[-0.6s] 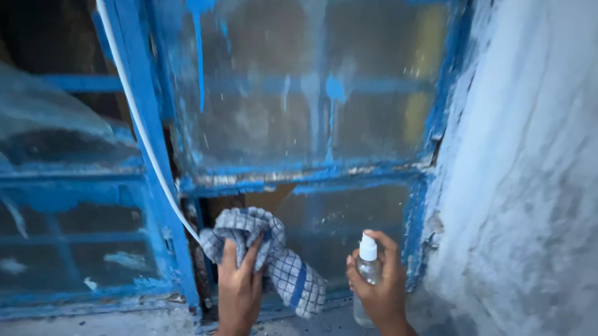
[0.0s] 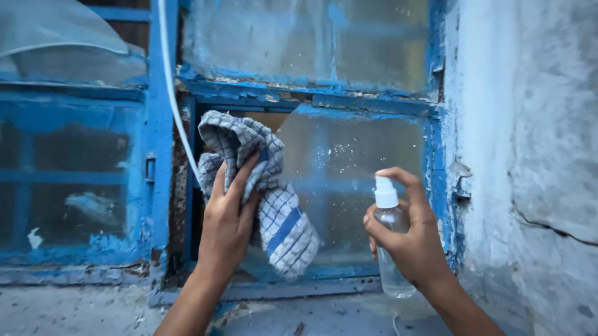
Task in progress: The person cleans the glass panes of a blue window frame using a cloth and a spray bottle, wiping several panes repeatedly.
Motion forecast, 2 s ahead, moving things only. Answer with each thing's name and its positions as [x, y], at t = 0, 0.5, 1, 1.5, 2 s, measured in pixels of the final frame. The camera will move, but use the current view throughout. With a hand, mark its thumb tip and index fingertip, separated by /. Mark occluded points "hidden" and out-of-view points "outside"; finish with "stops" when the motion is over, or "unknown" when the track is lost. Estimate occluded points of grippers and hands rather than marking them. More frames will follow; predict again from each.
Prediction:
blue and white checkered cloth: [254, 187] [260, 248] [282, 275] [343, 205] [290, 259]
clear spray bottle with white nozzle: [392, 238] [392, 304] [408, 298] [419, 293] [415, 303]
left hand: [256, 193]/[252, 157] [263, 252]/[261, 221] [335, 291]/[329, 252] [390, 219]/[386, 191] [323, 282]/[326, 250]
right hand: [365, 218]/[379, 174] [367, 291]/[380, 247] [396, 275]/[422, 251] [406, 272]/[433, 251] [402, 281]/[433, 261]

